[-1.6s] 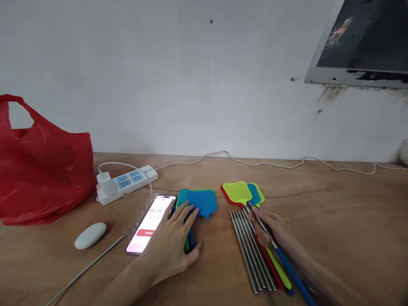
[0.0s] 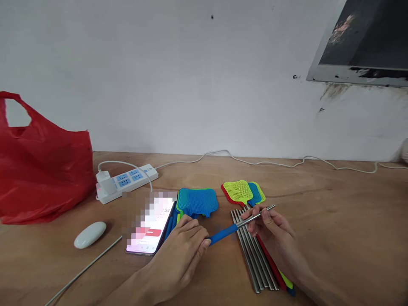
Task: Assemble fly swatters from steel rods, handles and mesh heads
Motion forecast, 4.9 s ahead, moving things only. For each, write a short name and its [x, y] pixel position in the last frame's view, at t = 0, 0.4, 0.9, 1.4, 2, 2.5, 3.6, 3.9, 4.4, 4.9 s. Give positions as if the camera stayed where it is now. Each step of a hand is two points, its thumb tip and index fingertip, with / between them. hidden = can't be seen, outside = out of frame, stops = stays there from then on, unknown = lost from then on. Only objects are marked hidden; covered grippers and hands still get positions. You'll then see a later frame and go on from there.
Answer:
blue plastic handle: [218, 236] [215, 238] [216, 243] [213, 241] [198, 221] [198, 226] stops
steel rod: [249, 219] [248, 221] [248, 224] [258, 210] [249, 220] [246, 224] [247, 227] [240, 224] [227, 228] [230, 234]
left hand: [208, 239]/[204, 259] [214, 245]/[209, 252] [217, 249]/[207, 265] [209, 242]/[204, 260] [199, 221]/[201, 202] [194, 215]/[195, 202] [201, 227]/[203, 211] [204, 232]/[212, 226] [201, 233]/[202, 243] [209, 237]/[207, 246]
right hand: [260, 209]/[254, 217] [260, 212]/[254, 219] [259, 216]/[255, 226] [278, 198]/[273, 206] [263, 206]/[257, 213] [260, 206]/[252, 216] [258, 204]/[253, 213] [255, 206]/[250, 210] [243, 223]/[238, 222] [244, 234]/[238, 237]

